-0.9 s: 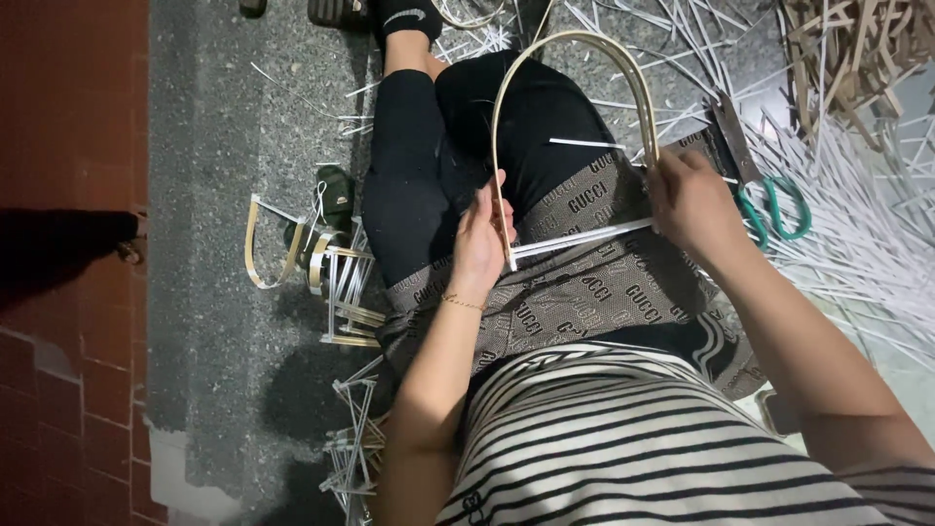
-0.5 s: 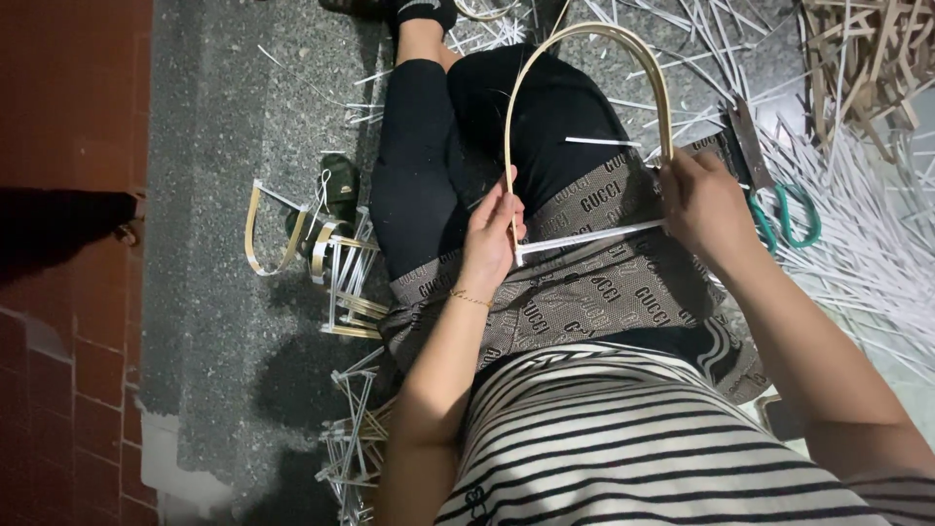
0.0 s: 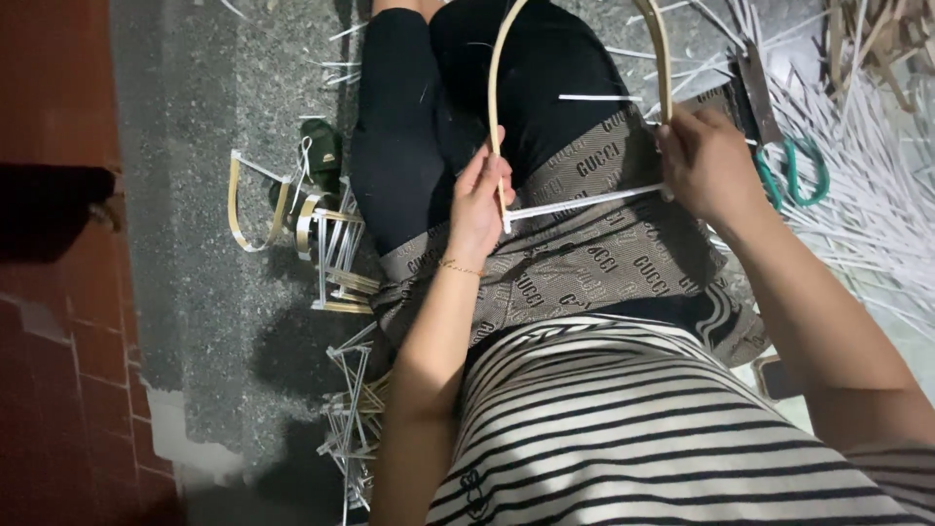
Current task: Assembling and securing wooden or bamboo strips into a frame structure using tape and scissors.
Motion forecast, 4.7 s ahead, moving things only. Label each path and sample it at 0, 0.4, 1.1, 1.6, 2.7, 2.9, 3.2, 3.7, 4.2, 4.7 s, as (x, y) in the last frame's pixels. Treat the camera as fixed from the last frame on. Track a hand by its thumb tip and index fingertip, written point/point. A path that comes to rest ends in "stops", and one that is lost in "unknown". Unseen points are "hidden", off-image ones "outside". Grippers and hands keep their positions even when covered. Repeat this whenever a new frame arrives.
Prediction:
bamboo arch frame with white crossbars: (581, 96) (581, 94) (575, 94) (573, 94) (408, 131) (426, 159) (427, 165) (434, 157) (440, 131) (440, 131)
left hand: (497, 159)/(501, 133) (490, 153)/(497, 129) (489, 148)/(496, 127) (485, 149)/(493, 130) (367, 208)/(367, 196) (372, 209)/(372, 200) (374, 211)/(360, 187) (387, 194)/(374, 156) (395, 192)/(365, 164) (580, 224)/(577, 211)
right hand: (662, 132)/(662, 124) (662, 133)/(661, 111) (656, 137)/(657, 118) (653, 141)/(649, 111) (495, 142)/(486, 126) (498, 148)/(488, 126) (502, 149)/(501, 131) (507, 152)/(504, 134) (724, 62)/(735, 39) (603, 215)/(606, 199)

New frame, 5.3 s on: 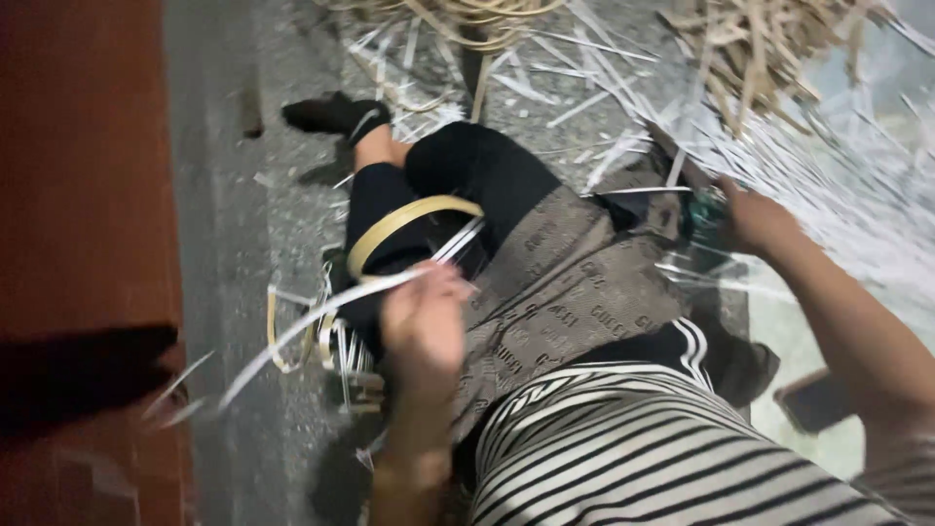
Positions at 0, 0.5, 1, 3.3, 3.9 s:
bamboo arch frame with white crossbars: (415, 237) (415, 237) (415, 237) (415, 237) (396, 261)
green-handled scissors: (692, 187) (614, 300) (625, 275) (658, 213) (658, 213)
long white strip: (329, 307) (398, 274) (399, 278) (412, 132) (364, 174)
left hand: (438, 282)/(447, 273) (459, 253)/(465, 244) (479, 252)/(488, 250) (351, 291)/(289, 265) (358, 298)/(327, 278)
right hand: (722, 227)/(719, 179) (606, 329)/(598, 273) (617, 298)/(621, 259) (592, 67)/(585, 74) (363, 220)/(361, 221)

